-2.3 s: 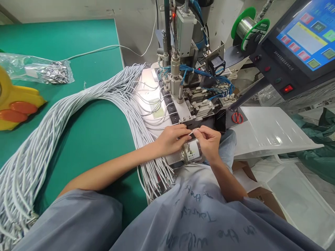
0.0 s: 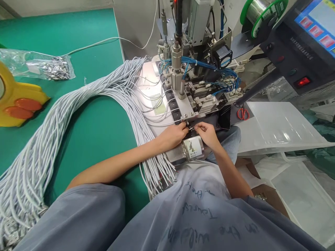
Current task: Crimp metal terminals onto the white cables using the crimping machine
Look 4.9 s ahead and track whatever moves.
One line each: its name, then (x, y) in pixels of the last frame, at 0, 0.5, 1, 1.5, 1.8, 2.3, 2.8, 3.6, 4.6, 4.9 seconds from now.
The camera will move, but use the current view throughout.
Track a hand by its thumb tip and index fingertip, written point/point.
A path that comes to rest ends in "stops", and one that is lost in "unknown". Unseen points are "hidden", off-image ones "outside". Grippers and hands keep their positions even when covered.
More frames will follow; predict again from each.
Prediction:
white cable: (188, 129) (189, 128) (190, 128) (190, 129) (190, 129) (187, 130) (180, 124) (164, 118) stops
white cable: hidden hidden hidden hidden hidden hidden hidden (193, 147) (193, 131) (194, 130)
left hand: (181, 133)/(184, 132) (184, 133)/(190, 130) (185, 132)/(190, 130) (185, 133)/(189, 131) (185, 133)/(189, 131) (176, 135)/(176, 139) (173, 130)/(175, 131) (200, 149)/(200, 149) (192, 132)/(191, 136) (193, 132)/(196, 136)
right hand: (195, 128)/(194, 129) (195, 128)/(195, 130) (196, 129)/(195, 131) (195, 128)/(195, 129) (193, 126)/(195, 128) (195, 124)/(199, 130) (191, 142)/(189, 146) (178, 155)/(170, 155) (198, 129)/(195, 129) (195, 131)/(192, 132)

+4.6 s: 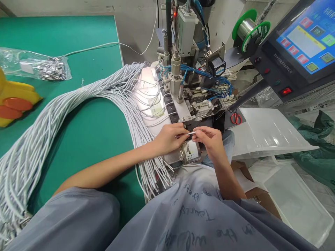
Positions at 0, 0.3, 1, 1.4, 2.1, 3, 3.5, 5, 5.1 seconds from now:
white cable: (191, 133) (192, 133) (191, 133) (191, 133) (186, 132) (187, 132) (188, 132) (164, 121) (164, 121)
left hand: (189, 134)/(189, 138) (191, 135)/(193, 139) (190, 134)/(191, 138) (187, 133)/(188, 136) (179, 135)/(182, 136) (179, 137)/(185, 134) (181, 136)/(186, 133) (190, 139)/(188, 143) (192, 141)/(190, 144)
right hand: (195, 131)/(192, 132) (193, 133)/(190, 135) (194, 131)/(190, 133) (193, 131)/(193, 137) (192, 129)/(192, 131) (192, 131)/(192, 133) (191, 131)/(192, 133) (170, 155)/(170, 161) (172, 155)/(173, 162)

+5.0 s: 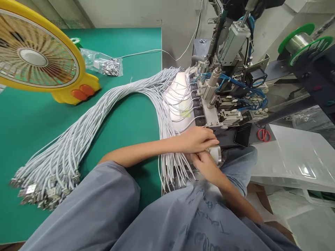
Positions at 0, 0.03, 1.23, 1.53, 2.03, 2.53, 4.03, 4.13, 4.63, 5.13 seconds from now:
white cable: (192, 155) (192, 155) (224, 131) (222, 132) (221, 133) (217, 135) (214, 133) (214, 134) (212, 133) (209, 131)
left hand: (217, 143)/(212, 146) (218, 144)/(215, 147) (215, 133)/(216, 136) (215, 134)/(213, 137) (212, 133)/(209, 136) (208, 137)/(207, 140) (206, 138)/(208, 137) (205, 138)/(208, 137) (205, 138)/(209, 136) (195, 135)/(196, 138)
right hand: (192, 154)/(192, 159) (194, 154)/(194, 160) (221, 133)/(217, 132) (220, 132)/(217, 138) (218, 134)/(217, 140) (218, 134)/(215, 138) (216, 134)/(214, 136) (216, 133)/(213, 136) (213, 132)/(215, 137) (228, 137)/(226, 143)

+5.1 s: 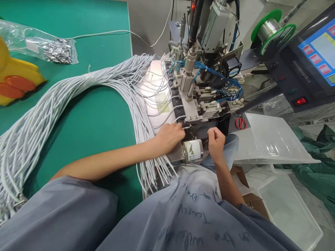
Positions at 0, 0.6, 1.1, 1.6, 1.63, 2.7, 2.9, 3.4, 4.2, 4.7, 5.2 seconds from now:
white cable: (186, 128) (172, 119) stops
white cable: hidden (177, 157) (201, 132) (201, 133) (201, 133) (198, 133) (198, 134) (197, 135) (192, 130) stops
left hand: (174, 132)/(177, 134) (190, 136)/(187, 139) (195, 133)/(196, 137) (196, 134)/(198, 139) (196, 134)/(198, 140) (191, 134)/(191, 135) (193, 135)/(194, 136) (192, 135)/(194, 135) (183, 133)/(188, 131) (182, 135)/(191, 131) (185, 135)/(190, 132)
right hand: (208, 131)/(207, 137) (184, 160)/(178, 156) (200, 134)/(203, 123) (199, 133)/(200, 126) (199, 133)/(200, 126) (200, 134)/(197, 140) (201, 134)/(197, 139) (200, 136)/(198, 140) (197, 129)/(197, 130) stops

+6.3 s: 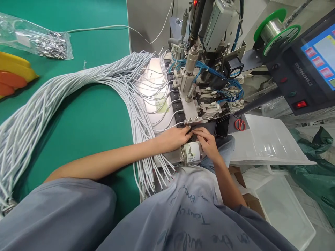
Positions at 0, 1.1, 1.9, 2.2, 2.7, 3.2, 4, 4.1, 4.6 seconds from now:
white cable: (191, 132) (186, 130) (171, 119) stops
white cable: hidden hidden (194, 152) (199, 143) (198, 139) stops
left hand: (184, 136)/(189, 134) (175, 133)/(176, 136) (202, 157)/(203, 153) (202, 147)/(202, 141) (197, 140)/(197, 144) (196, 138)/(198, 140) (196, 140)/(200, 142) (196, 141)/(200, 142) (194, 139)/(198, 140)
right hand: (198, 135)/(190, 133) (205, 133)/(203, 136) (175, 157)/(167, 153) (196, 145)/(199, 144) (204, 137)/(200, 137) (201, 136)/(199, 136) (201, 136)/(198, 139) (201, 136)/(198, 138) (202, 136)/(200, 142)

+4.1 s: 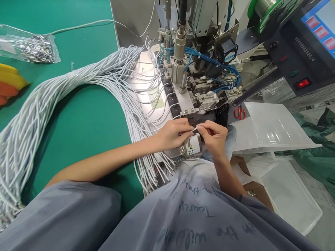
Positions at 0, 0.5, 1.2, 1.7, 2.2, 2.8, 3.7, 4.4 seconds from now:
white cable: (194, 129) (195, 128) (193, 129) (189, 126) (189, 126) (189, 126) (187, 127) (179, 118)
left hand: (193, 133)/(197, 133) (191, 131)/(196, 132) (189, 130)/(188, 130) (180, 129)/(184, 129) (178, 130)/(186, 129) (181, 130)/(186, 128) (177, 130)/(178, 133) (174, 125)/(173, 130)
right hand: (198, 127)/(195, 129) (198, 127)/(197, 134) (196, 129)/(194, 131) (197, 124)/(194, 123) (193, 124)/(193, 126) (192, 124)/(193, 127) (191, 122)/(195, 128) (162, 149)/(158, 147)

